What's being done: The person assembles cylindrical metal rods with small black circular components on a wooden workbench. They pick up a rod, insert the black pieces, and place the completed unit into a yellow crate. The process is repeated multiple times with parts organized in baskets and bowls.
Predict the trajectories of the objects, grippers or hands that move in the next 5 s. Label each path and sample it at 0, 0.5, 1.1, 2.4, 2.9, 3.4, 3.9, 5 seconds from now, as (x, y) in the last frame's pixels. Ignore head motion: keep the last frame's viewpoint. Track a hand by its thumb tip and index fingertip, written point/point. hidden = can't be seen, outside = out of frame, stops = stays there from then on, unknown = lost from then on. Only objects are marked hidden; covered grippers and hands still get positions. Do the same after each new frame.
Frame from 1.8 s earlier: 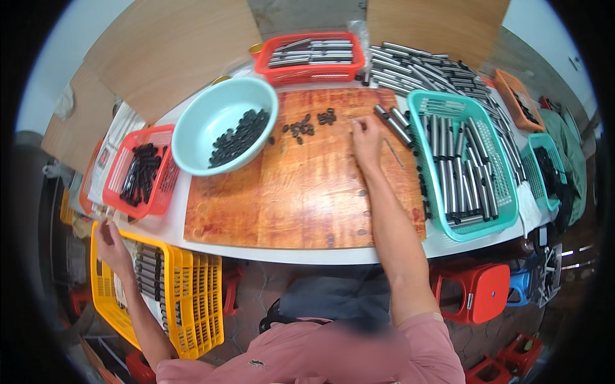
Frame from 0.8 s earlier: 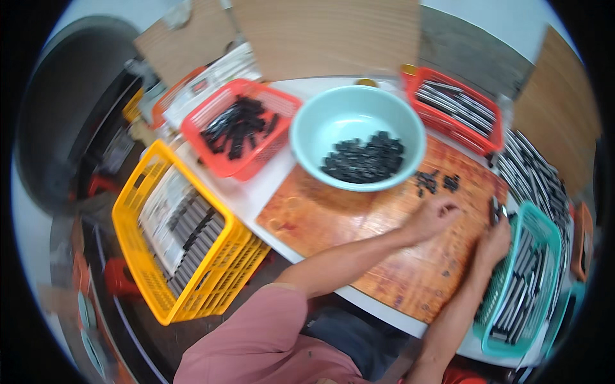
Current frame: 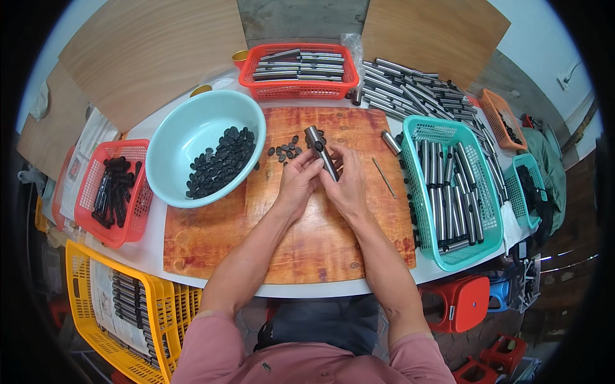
metal rod with black tip and side hole: (323, 155) (319, 156) (316, 168) (308, 166) (308, 169) (313, 170) (317, 170) (322, 175)
small black oval button: hidden hidden hidden hidden (345, 166) (343, 166) (343, 166) (338, 155)
left hand: (323, 161)/(327, 148) (313, 156)/(321, 149) (309, 152)/(324, 154) (302, 147)/(316, 149) (304, 150)/(317, 152) (305, 155)/(319, 155) (308, 157)/(322, 155) (315, 162)/(327, 156)
right hand: (325, 168)/(333, 147) (318, 174)/(327, 150) (336, 157)/(336, 151) (338, 159)/(340, 157) (351, 159)/(352, 156) (344, 170)/(347, 162) (345, 169)/(348, 160) (337, 166)/(340, 152)

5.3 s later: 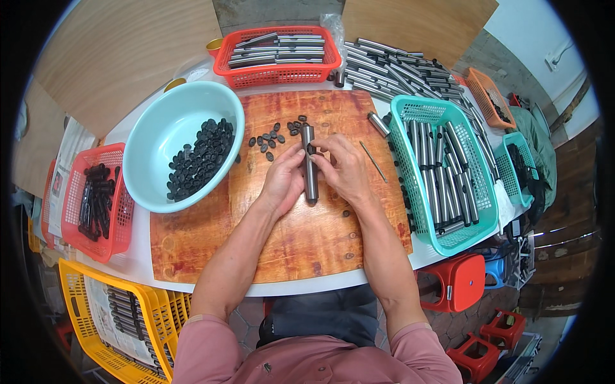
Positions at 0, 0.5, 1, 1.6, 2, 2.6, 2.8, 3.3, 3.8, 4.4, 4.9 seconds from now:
metal rod with black tip and side hole: (309, 165) (306, 171) (308, 181) (308, 183) (313, 177) (309, 175) (308, 177) (312, 172) (315, 160) (311, 165) (315, 167)
left hand: (301, 149)/(312, 140) (301, 145)/(314, 145) (310, 150)/(324, 162) (310, 152)/(324, 165) (314, 148)/(328, 163) (314, 152)/(327, 166) (313, 152)/(326, 167) (317, 153)/(328, 162) (321, 167)/(318, 155) (315, 172)/(314, 156) (318, 173)/(316, 160)
right hand: (317, 157)/(317, 144) (312, 158)/(313, 142) (319, 145)/(320, 132) (317, 147)/(320, 131) (325, 140)/(327, 123) (323, 141)/(325, 124) (322, 143)/(323, 126) (330, 137)/(331, 121) (335, 139)/(331, 133) (334, 154)/(327, 141) (336, 158)/(329, 143)

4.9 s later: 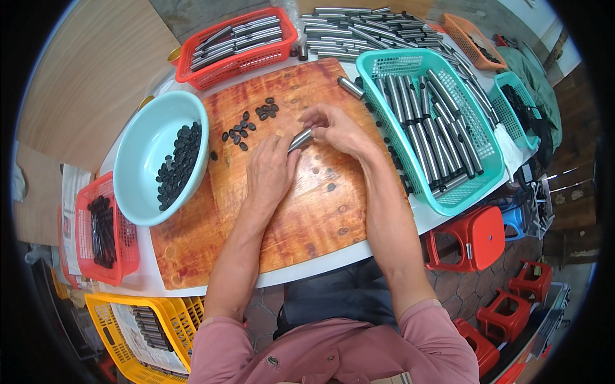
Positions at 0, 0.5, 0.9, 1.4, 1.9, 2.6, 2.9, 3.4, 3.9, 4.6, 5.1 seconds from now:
metal rod with black tip and side hole: (293, 146) (286, 151) (286, 150) (281, 152) (271, 146) (271, 154) (276, 189) (298, 177) (133, 319) hidden hidden
left hand: (297, 151)/(291, 139) (295, 153)/(290, 142) (293, 152)/(288, 141) (291, 153)/(285, 146) (286, 147)/(280, 140) (276, 139)/(275, 139) (274, 168)/(286, 169) (297, 164)/(305, 181) (128, 313)/(126, 304) (161, 343)/(165, 346) (163, 345)/(167, 349)
right hand: (314, 133)/(303, 119) (282, 109)/(292, 111) (293, 109)/(295, 109) (286, 114)/(291, 107) (283, 108)/(289, 100) (306, 86)/(310, 93) (298, 95)/(302, 97) (308, 97)/(311, 90) (301, 94)/(308, 90) (305, 96)/(311, 88) (306, 96)/(309, 89)

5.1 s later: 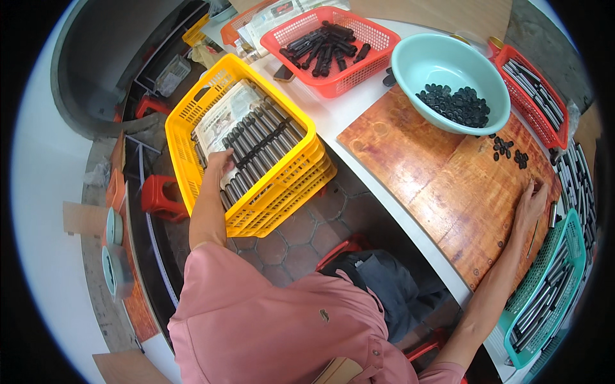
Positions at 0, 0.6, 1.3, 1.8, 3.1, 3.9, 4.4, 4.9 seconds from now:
left hand: (232, 149)/(230, 154) (233, 150)/(230, 156) (232, 150)/(230, 158) (227, 148)/(228, 157) (505, 195)/(511, 189) (514, 186)/(516, 183) stops
right hand: (534, 181)/(537, 180) (534, 181)/(537, 181) (532, 181)/(538, 180) (532, 182)/(537, 180) (528, 190)/(533, 186) (537, 292)/(557, 290) (527, 301)/(549, 289) (530, 304)/(545, 295)

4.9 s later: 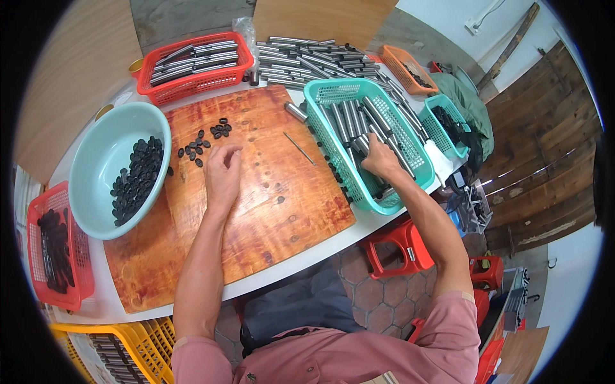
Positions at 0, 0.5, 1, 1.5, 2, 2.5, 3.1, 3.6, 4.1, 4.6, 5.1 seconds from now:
bunch of metal rods: (368, 154) (365, 157) (366, 160) (374, 154) (287, 138) (292, 134) stops
bunch of metal rods: hidden hidden hidden hidden hidden hidden (382, 160) (373, 165) (381, 123) (291, 128) (277, 121)
left hand: (238, 151)/(238, 150) (238, 152)/(239, 149) (239, 152)/(240, 150) (240, 152)/(242, 149) (238, 152)/(239, 148) (239, 152)/(241, 149) (278, 185)/(281, 169) (280, 192)/(282, 176) (281, 191)/(284, 175) (285, 193)/(290, 174) (273, 180)/(274, 169)
right hand: (370, 160)/(372, 139) (364, 165)/(367, 145) (364, 166)/(370, 147) (377, 156)/(379, 142) (288, 146)/(289, 121) (288, 137)/(290, 119) (378, 139)/(385, 127) (364, 175)/(374, 156) (379, 138)/(383, 117) (296, 135)/(297, 124) (294, 157)/(295, 147)

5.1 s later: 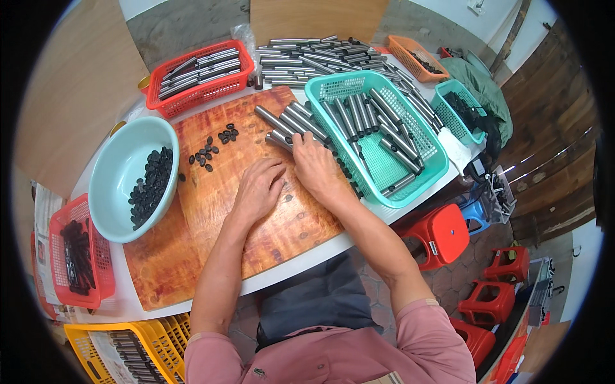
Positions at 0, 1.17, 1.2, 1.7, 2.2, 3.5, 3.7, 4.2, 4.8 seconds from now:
metal rod with black tip and side hole: (287, 149) (241, 152) (242, 151) (241, 154) (258, 180) (234, 159) (236, 159) (245, 163) (249, 166)
small black oval button: hidden hidden hidden hidden hidden (261, 162) (261, 163) (256, 146) (250, 152)
left hand: (282, 179)/(283, 169) (237, 151)/(242, 140) (238, 151)/(242, 140) (238, 153)/(242, 142) (258, 177)/(276, 159) (228, 151)/(235, 142) (230, 151)/(237, 142) (242, 154)/(247, 143) (246, 155)/(252, 143)
right hand: (302, 155)/(303, 146) (249, 169)/(256, 157) (248, 170)/(256, 157) (252, 165)/(259, 158) (251, 140)/(247, 134) (263, 167)/(262, 156) (265, 167)/(263, 156) (261, 155)/(259, 141) (257, 157)/(255, 146)

